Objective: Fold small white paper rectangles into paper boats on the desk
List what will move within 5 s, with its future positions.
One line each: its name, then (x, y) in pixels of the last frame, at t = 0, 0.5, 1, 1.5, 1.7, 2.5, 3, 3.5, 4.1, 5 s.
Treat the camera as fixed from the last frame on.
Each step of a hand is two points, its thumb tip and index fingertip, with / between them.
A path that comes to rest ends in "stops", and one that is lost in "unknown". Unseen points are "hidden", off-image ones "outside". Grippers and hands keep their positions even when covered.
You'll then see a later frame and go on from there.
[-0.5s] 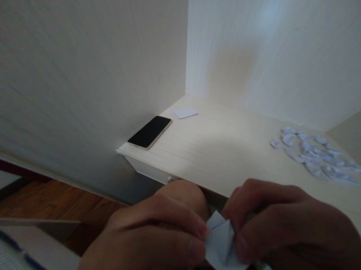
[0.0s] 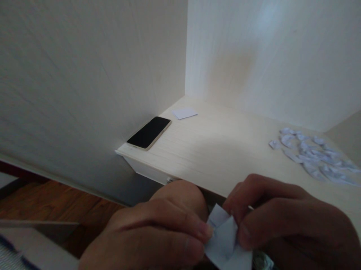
white folded paper boat: (225, 238) (229, 239) (232, 238) (233, 236) (231, 233) (195, 198) (182, 209) (181, 203) stops
right hand: (245, 248)/(235, 252) (245, 249)/(240, 250) (265, 260)/(254, 248) (251, 232)/(246, 223) (245, 237)/(240, 226) (209, 209)/(196, 216) (199, 208)/(187, 219) (189, 219)/(178, 218) (190, 228)/(180, 229) (185, 215)/(179, 219)

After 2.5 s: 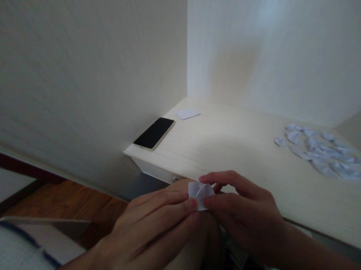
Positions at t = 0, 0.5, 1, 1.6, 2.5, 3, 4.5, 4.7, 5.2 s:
white folded paper boat: (201, 195) (188, 205) (187, 200) (186, 202) (185, 202) (185, 199) (191, 209) (189, 206) (189, 203)
left hand: (185, 219)/(205, 210) (187, 205)/(190, 203) (180, 215)/(190, 212) (177, 224)/(191, 222) (176, 216)/(186, 220) (173, 220)/(178, 233) (171, 221)/(183, 229) (171, 219)/(184, 225) (180, 222)/(190, 227)
right hand: (214, 206)/(202, 212) (205, 204)/(193, 215) (195, 216)/(185, 214) (197, 224)/(187, 225) (192, 212)/(186, 215) (189, 216)/(187, 219) (193, 229)/(187, 218) (195, 215)/(188, 216) (193, 217)/(190, 215)

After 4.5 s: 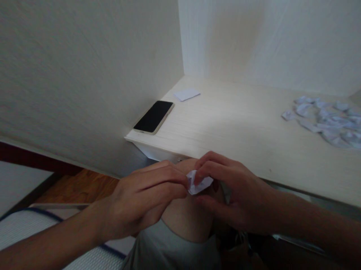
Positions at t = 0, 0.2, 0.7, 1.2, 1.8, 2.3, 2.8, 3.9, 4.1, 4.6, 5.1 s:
white folded paper boat: (197, 182) (195, 180) (195, 177) (194, 176) (194, 173) (190, 178) (191, 177) (191, 177) (192, 171) (197, 158) (195, 166)
left hand: (178, 194)/(190, 200) (178, 193)/(191, 197) (187, 194)/(197, 198) (181, 189)/(195, 198) (183, 182)/(193, 196) (180, 189)/(188, 193) unknown
right hand: (200, 200)/(193, 190) (201, 188)/(194, 189) (200, 190)/(196, 189) (204, 182)/(198, 189) (201, 187)/(199, 195) (199, 180)/(195, 186) (200, 179)/(197, 186) (203, 177)/(200, 186) (199, 177)/(197, 178) (198, 164)/(195, 153) (198, 167)/(196, 164)

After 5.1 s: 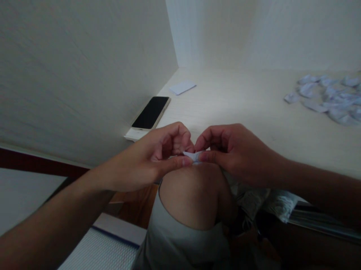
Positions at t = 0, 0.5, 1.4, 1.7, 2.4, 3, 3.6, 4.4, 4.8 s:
white folded paper boat: (194, 157) (202, 157) (215, 165) (232, 153) (237, 138) (231, 139) (234, 134) (313, 109) (310, 108)
left hand: (194, 161)/(187, 153) (191, 165)/(192, 161) (203, 175)/(213, 171) (221, 162)/(236, 164) (231, 147)/(236, 145) (230, 146)/(232, 148) (228, 140)/(231, 140) (268, 109)/(266, 106) (271, 110)/(269, 108)
right hand: (197, 158)/(195, 155) (210, 164)/(207, 162) (227, 174)/(217, 175) (236, 164)/(229, 166) (236, 144)/(234, 148) (231, 144)/(232, 147) (237, 141)/(235, 141) (311, 117)/(302, 121) (313, 117)/(313, 111)

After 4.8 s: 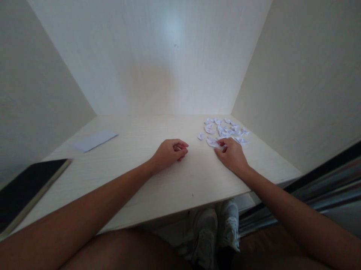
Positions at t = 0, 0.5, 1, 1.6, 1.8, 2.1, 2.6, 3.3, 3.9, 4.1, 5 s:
white paper rectangle: (96, 140) (96, 140) (96, 140) (95, 141) (96, 139) (95, 139) (136, 120) (175, 157) (184, 156) (185, 154) (184, 159)
left hand: (189, 152)/(188, 150) (155, 151)/(154, 148) (107, 139)/(106, 134) (100, 142)/(101, 138) (101, 139)/(101, 135) (103, 138)/(102, 133) (138, 122)/(135, 116) (179, 150)/(178, 141) (178, 149)/(182, 148) (179, 148)/(183, 147) (185, 158)/(186, 152)
right hand: (217, 149)/(217, 144) (217, 151)/(221, 148) (216, 150)/(223, 152) (216, 150)/(222, 152) (216, 150)/(222, 152) (216, 150)/(221, 152) (215, 151)/(218, 150) (195, 168)/(186, 167) (193, 157)/(195, 159) (193, 156)/(196, 158) (194, 157)/(196, 152)

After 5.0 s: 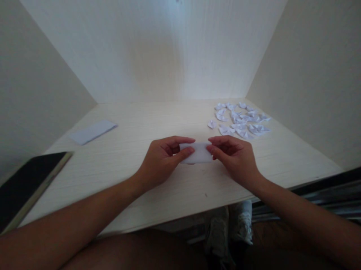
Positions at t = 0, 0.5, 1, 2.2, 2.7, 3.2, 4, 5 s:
white paper rectangle: (196, 153) (195, 156) (195, 156) (196, 157) (197, 157) (195, 166) (195, 154) (180, 147)
left hand: (195, 150)/(196, 143) (195, 150)/(195, 145) (195, 152)/(197, 146) (195, 152)/(195, 146) (196, 156)/(197, 150) (197, 156)/(202, 154) (187, 153)/(192, 156) (173, 138)/(173, 143)
right hand: (207, 149)/(209, 143) (205, 153)/(207, 146) (205, 154)/(205, 148) (207, 152)/(208, 147) (206, 153)/(208, 143) (200, 157)/(209, 146) (195, 155)/(201, 151) (207, 152)/(211, 135)

